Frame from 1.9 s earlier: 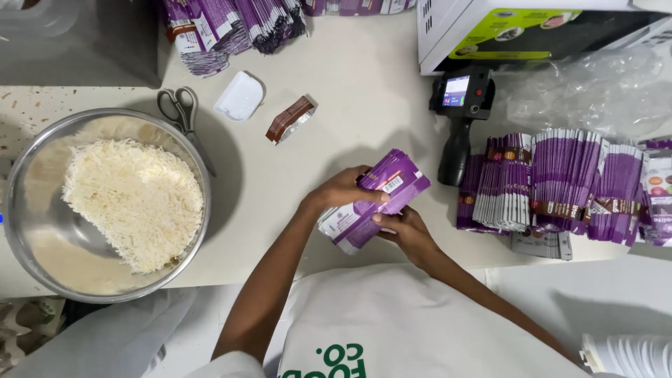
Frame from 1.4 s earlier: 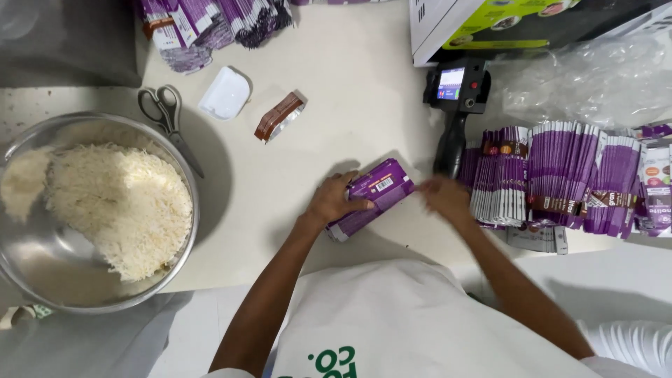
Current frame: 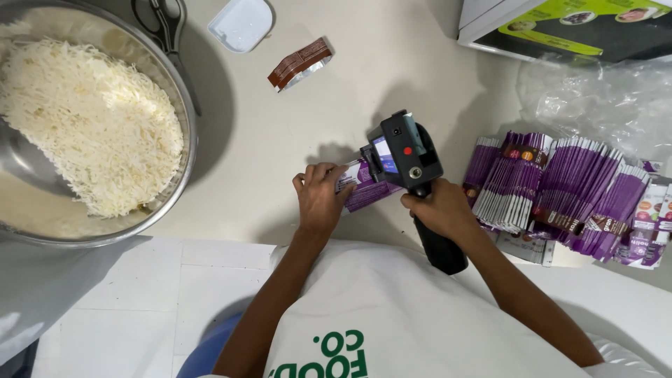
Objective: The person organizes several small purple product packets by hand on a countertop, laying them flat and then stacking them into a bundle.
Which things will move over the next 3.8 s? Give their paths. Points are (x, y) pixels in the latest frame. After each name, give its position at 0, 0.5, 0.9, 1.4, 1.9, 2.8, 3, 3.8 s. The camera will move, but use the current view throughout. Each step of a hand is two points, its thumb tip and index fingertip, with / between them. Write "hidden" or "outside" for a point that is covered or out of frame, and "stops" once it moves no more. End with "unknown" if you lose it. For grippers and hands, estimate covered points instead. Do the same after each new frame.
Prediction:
black handheld inkjet printer: (414, 176) (462, 156) (425, 172) (465, 151) (411, 174) (424, 164) (464, 150) (462, 150)
flat purple packet: hidden (377, 169) (305, 124) (305, 124) (305, 124) hidden hidden hidden
flat purple packet: hidden hidden hidden (376, 168) (291, 117) stops
flat purple packet: hidden hidden hidden hidden hidden hidden (366, 158) (308, 123)
left hand: (351, 186)/(345, 169) (349, 183)/(346, 172) (361, 187)/(353, 168) (348, 179)/(340, 167) (357, 187)/(348, 172) (352, 181)/(347, 170) (336, 172)/(327, 160) (317, 164)/(303, 146)
right hand: (399, 198)/(413, 210) (439, 184)/(448, 195) (410, 197)/(420, 205) (441, 177)/(455, 184) (401, 198)/(415, 201) (409, 189)/(424, 197) (443, 176)/(454, 189) (441, 178)/(451, 191)

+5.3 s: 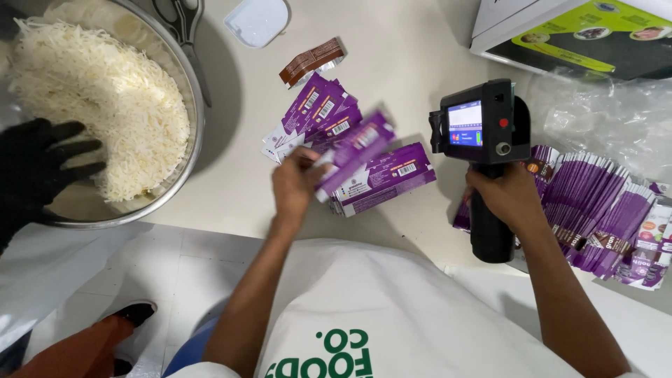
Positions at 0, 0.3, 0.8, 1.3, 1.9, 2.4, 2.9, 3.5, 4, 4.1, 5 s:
black handheld inkjet printer: (486, 150) (463, 157) (441, 168) (416, 172) (446, 163) (467, 153) (415, 170) (445, 158) (461, 148) (464, 150) (428, 165)
flat purple packet: (352, 152) (339, 148) (327, 155) hidden hidden hidden hidden hidden hidden hidden hidden
flat purple packet: hidden hidden hidden hidden hidden hidden hidden (313, 113) (299, 102) stops
flat purple packet: hidden hidden hidden hidden hidden hidden hidden hidden (378, 160) (351, 142) hidden
left hand: (330, 166)/(320, 160) (323, 153)/(313, 141) (362, 184)/(357, 175) (362, 183)/(355, 167) (347, 169)/(337, 158) (359, 184)/(351, 172) (360, 183)/(352, 168) (354, 170)/(345, 149) (350, 171)/(343, 158) (323, 160)/(309, 138) (362, 183)/(353, 164)
right hand: (454, 172)/(477, 171) (437, 184)/(451, 195) (429, 194)/(442, 200) (401, 198)/(417, 204) (425, 190)/(438, 199) (443, 181)/(457, 186) (403, 195)/(414, 200) (424, 187)/(436, 195) (441, 175)/(454, 182) (441, 177)/(454, 187) (414, 192)/(428, 199)

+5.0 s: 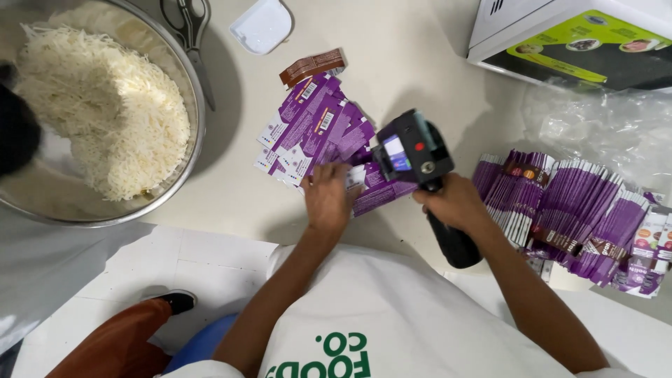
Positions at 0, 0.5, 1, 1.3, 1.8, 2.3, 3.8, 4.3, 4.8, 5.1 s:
black handheld inkjet printer: (422, 171) (458, 157) (418, 167) (453, 160) (437, 164) (411, 179) (414, 180) (434, 171) (457, 162) (415, 176)
flat purple packet: hidden (360, 159) (309, 129) (309, 129) (309, 129) (309, 129) hidden hidden hidden hidden
flat purple packet: hidden hidden hidden (344, 146) (328, 148) (328, 148) hidden hidden hidden hidden
flat purple packet: hidden hidden hidden hidden hidden hidden hidden (307, 130) (304, 116) (304, 116)
flat purple packet: hidden hidden hidden hidden hidden hidden hidden hidden (374, 172) (319, 140)
left hand: (359, 189)/(350, 170) (335, 176)/(325, 163) (353, 187)/(349, 175) (317, 168)/(300, 143) (355, 187)/(350, 176) (360, 193)/(352, 179) (358, 192)/(350, 181) (345, 177)/(337, 168) (350, 183)/(342, 170) (360, 189)/(352, 176)
right hand: (409, 198)/(422, 205) (437, 182)/(451, 191) (409, 192)/(419, 196) (434, 185)/(445, 196) (422, 189)/(431, 196) (401, 202)/(412, 206) (404, 203)/(416, 207) (418, 197)/(429, 209) (437, 188)/(452, 195) (401, 200)/(413, 207)

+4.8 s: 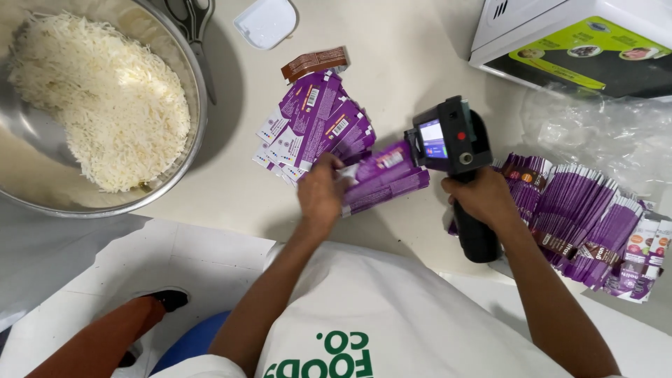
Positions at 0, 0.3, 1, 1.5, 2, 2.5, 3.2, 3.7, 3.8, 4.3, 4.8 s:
black handheld inkjet printer: (458, 162) (415, 175) (415, 174) (451, 156) (437, 162) (426, 165) (447, 159) (436, 161) (453, 155) (410, 175) (461, 155)
flat purple packet: (374, 170) (321, 137) hidden hidden hidden hidden hidden hidden hidden hidden hidden
flat purple packet: hidden hidden hidden (339, 139) (321, 134) hidden hidden hidden hidden hidden hidden
flat purple packet: hidden hidden hidden hidden hidden (305, 124) (289, 112) stops
flat purple packet: hidden hidden hidden hidden hidden hidden hidden hidden (368, 162) (337, 142) (337, 142)
left hand: (350, 181)/(342, 167) (360, 187)/(353, 174) (357, 187)/(348, 171) (320, 165)/(308, 141) (356, 189)/(350, 175) (356, 174)/(348, 154) (328, 161)/(314, 142) (352, 178)/(349, 173) (340, 170)/(334, 161) (359, 188)/(347, 165) (345, 176)/(338, 163)
right hand: (437, 187)/(452, 195) (401, 199)/(413, 206) (403, 197)/(415, 204) (437, 182)/(445, 191) (424, 186)/(434, 196) (412, 191)/(421, 199) (427, 184)/(437, 193) (420, 185)/(428, 193) (436, 180)/(445, 189) (399, 199)/(411, 203) (440, 182)/(451, 192)

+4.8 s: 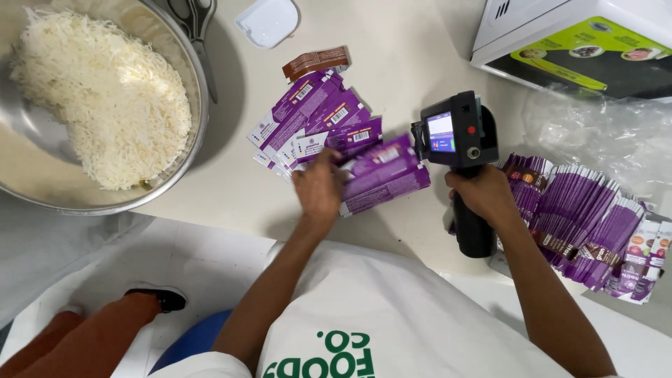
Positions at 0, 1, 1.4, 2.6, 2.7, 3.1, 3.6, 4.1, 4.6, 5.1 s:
black handheld inkjet printer: (461, 155) (420, 167) (417, 169) (412, 183) (427, 177) (466, 165) (437, 175) (411, 180) (439, 170) (456, 163)
flat purple packet: hidden hidden hidden hidden hidden (354, 153) (320, 129) (320, 129) hidden hidden
left hand: (345, 176)/(338, 162) (357, 182)/(350, 161) (357, 185)/(344, 163) (359, 192)/(350, 181) (357, 192)/(349, 180) (328, 168)/(319, 161) (358, 191)/(351, 182) (357, 189)/(350, 177) (337, 170)/(328, 153) (356, 191)/(349, 179)
right hand: (440, 182)/(451, 192) (408, 193)/(416, 200) (408, 192)/(415, 199) (403, 203)/(413, 209) (416, 197)/(425, 204) (445, 191)/(455, 200) (425, 196)/(435, 205) (403, 202)/(411, 208) (424, 195)/(434, 204) (439, 187)/(450, 194)

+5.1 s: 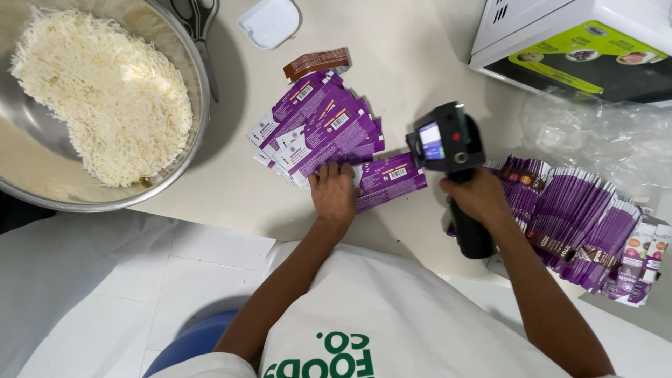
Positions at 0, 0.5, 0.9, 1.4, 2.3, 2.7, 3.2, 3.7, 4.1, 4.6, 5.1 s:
black handheld inkjet printer: (455, 163) (423, 177) (441, 169) (415, 182) (424, 173) (428, 170) (456, 162) (419, 176) (428, 176) (412, 183) (447, 171)
flat purple packet: hidden hidden hidden hidden hidden hidden (361, 156) (331, 136) hidden hidden hidden
left hand: (355, 190)/(349, 179) (360, 188)/(352, 173) (356, 192)/(349, 183) (359, 191)/(349, 178) (354, 184)/(348, 176) (357, 179)/(349, 156) (333, 164)/(326, 154) (357, 187)/(351, 177) (356, 178)/(352, 162) (360, 188)/(354, 174) (323, 162)/(312, 141)
right hand: (438, 187)/(448, 194) (408, 200)/(418, 207) (429, 192)/(439, 201) (402, 202)/(414, 207) (412, 194)/(421, 201) (414, 193)/(422, 201) (439, 186)/(446, 194) (408, 198)/(418, 206) (413, 195)/(420, 205) (400, 200)/(411, 209) (429, 194)/(438, 205)

